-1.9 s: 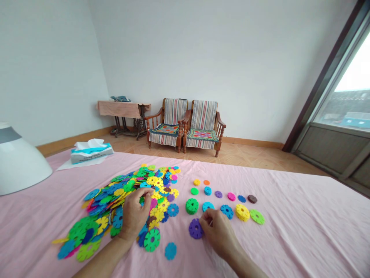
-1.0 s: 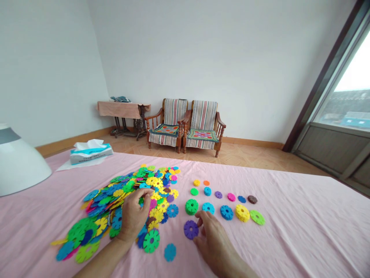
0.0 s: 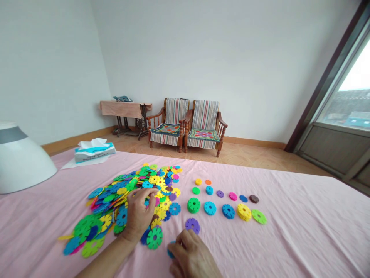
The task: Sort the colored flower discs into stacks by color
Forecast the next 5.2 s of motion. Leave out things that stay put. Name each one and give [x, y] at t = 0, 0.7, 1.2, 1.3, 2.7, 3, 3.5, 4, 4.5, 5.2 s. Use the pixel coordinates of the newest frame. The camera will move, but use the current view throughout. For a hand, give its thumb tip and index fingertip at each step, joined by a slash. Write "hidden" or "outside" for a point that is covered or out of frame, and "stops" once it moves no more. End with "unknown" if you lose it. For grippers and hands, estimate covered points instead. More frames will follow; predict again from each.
large green flower disc: [154, 238] [154, 238] [154, 236] [153, 236] [194, 204] stops
right hand: [176, 266]/[171, 259] [155, 253]/[158, 231] [154, 253]/[157, 223] [153, 252]/[155, 227] [204, 198]/[200, 202] [204, 205]/[201, 196] [203, 214]/[197, 195] [201, 214]/[196, 193] [194, 205]/[192, 206] [156, 243]/[153, 235]

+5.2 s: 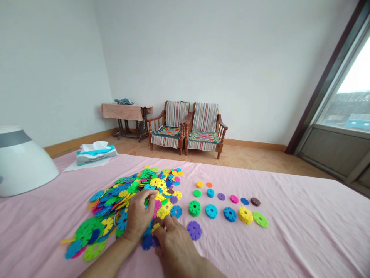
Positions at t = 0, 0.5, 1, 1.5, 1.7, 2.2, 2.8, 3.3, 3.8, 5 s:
small purple flower disc: [156, 240] [157, 269] [184, 243] [221, 194] stops
small light blue flower disc: [176, 252] [176, 252] [176, 252] [176, 252] [176, 252] [176, 252] [176, 252] [176, 252] [176, 255] [216, 189]
right hand: [158, 246]/[154, 238] [160, 258]/[159, 256] [190, 239]/[185, 240] [221, 188]/[223, 191] [219, 189]/[222, 192] [222, 195]/[221, 191] [223, 198]/[219, 194] [206, 214]/[200, 212] [178, 270]/[174, 253] [217, 190]/[218, 189]

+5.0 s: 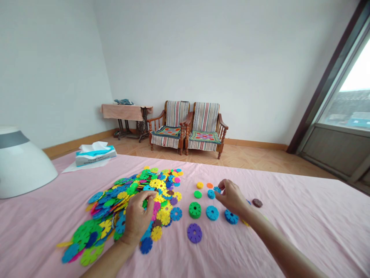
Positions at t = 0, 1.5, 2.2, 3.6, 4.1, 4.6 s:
left hand: [152, 196]/[156, 196] [162, 201]/[164, 193] [158, 225]/[163, 204] [144, 249]/[155, 216] [146, 251]/[157, 223] [152, 238]/[160, 211]
right hand: [218, 192]/[219, 190] [213, 199]/[211, 195] [215, 265]/[208, 262] unknown

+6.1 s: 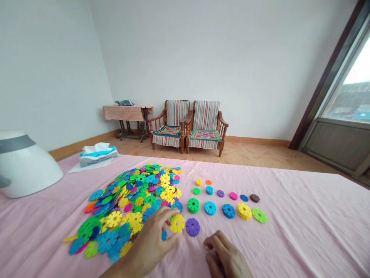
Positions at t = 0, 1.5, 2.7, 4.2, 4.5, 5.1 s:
large yellow flower disc: [177, 224] [244, 208] [241, 209] [244, 209] stops
large yellow flower disc: hidden hidden hidden [163, 189] [194, 225] [203, 242]
left hand: [173, 233]/[180, 212] [165, 213]/[162, 201] [157, 207]/[155, 198] [171, 188]/[174, 192] [195, 225]/[195, 213] [205, 243]/[201, 224]
right hand: [210, 255]/[204, 250] [250, 204]/[250, 209] [238, 212]/[232, 205] [217, 234]/[209, 231] [212, 244]/[206, 225] [204, 257]/[201, 232]

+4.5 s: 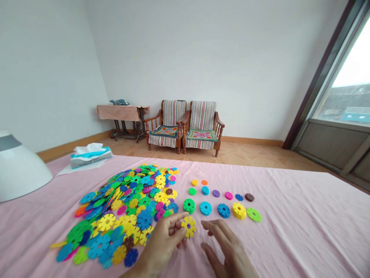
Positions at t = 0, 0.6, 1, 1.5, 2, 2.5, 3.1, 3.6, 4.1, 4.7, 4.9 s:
large yellow flower disc: [188, 226] [198, 243] [232, 206] [239, 207] stops
large blue flower disc: [154, 240] [154, 240] [154, 240] [154, 240] [154, 240] [154, 240] [154, 240] [154, 240] [156, 239] [158, 250] [158, 249]
left hand: [190, 226]/[190, 214] [200, 245]/[197, 225] [164, 203]/[165, 199] [154, 196]/[153, 193] [153, 196]/[152, 193] [152, 196]/[151, 193] [158, 201]/[162, 196] [150, 249]/[155, 242] [153, 252]/[160, 238] [147, 203]/[147, 207] [147, 206]/[148, 210]
right hand: [207, 245]/[202, 227] [199, 258]/[196, 234] [229, 211]/[230, 201] [237, 210]/[239, 202] [236, 211]/[232, 200] [236, 212]/[233, 198] [216, 233]/[210, 222] [212, 240]/[204, 237] [211, 241]/[204, 240] [168, 264]/[166, 248] [157, 262]/[159, 243]

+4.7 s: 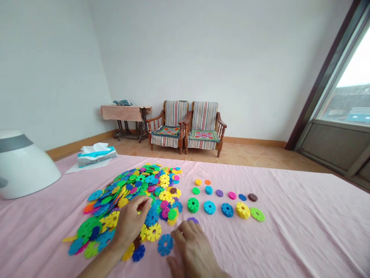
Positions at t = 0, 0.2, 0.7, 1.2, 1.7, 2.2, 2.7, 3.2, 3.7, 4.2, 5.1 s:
large blue flower disc: [165, 245] [165, 244] [166, 250] [211, 196] [210, 205] stops
small green flower disc: [172, 214] [172, 214] [172, 214] [172, 214] [172, 214] [172, 214] [172, 214] [172, 214] [172, 214] [179, 209] [197, 188]
left hand: [154, 200]/[154, 204] [154, 203]/[154, 207] [155, 204]/[156, 209] [155, 205]/[155, 209] stops
right hand: [175, 259]/[172, 243] [164, 256]/[166, 239] [176, 258]/[169, 248] [214, 195]/[213, 198] [217, 201]/[214, 203] [211, 211]/[205, 198] [210, 213]/[204, 201] [186, 223]/[178, 220] [172, 219]/[173, 215] [183, 208]/[178, 210] [203, 185]/[199, 186]

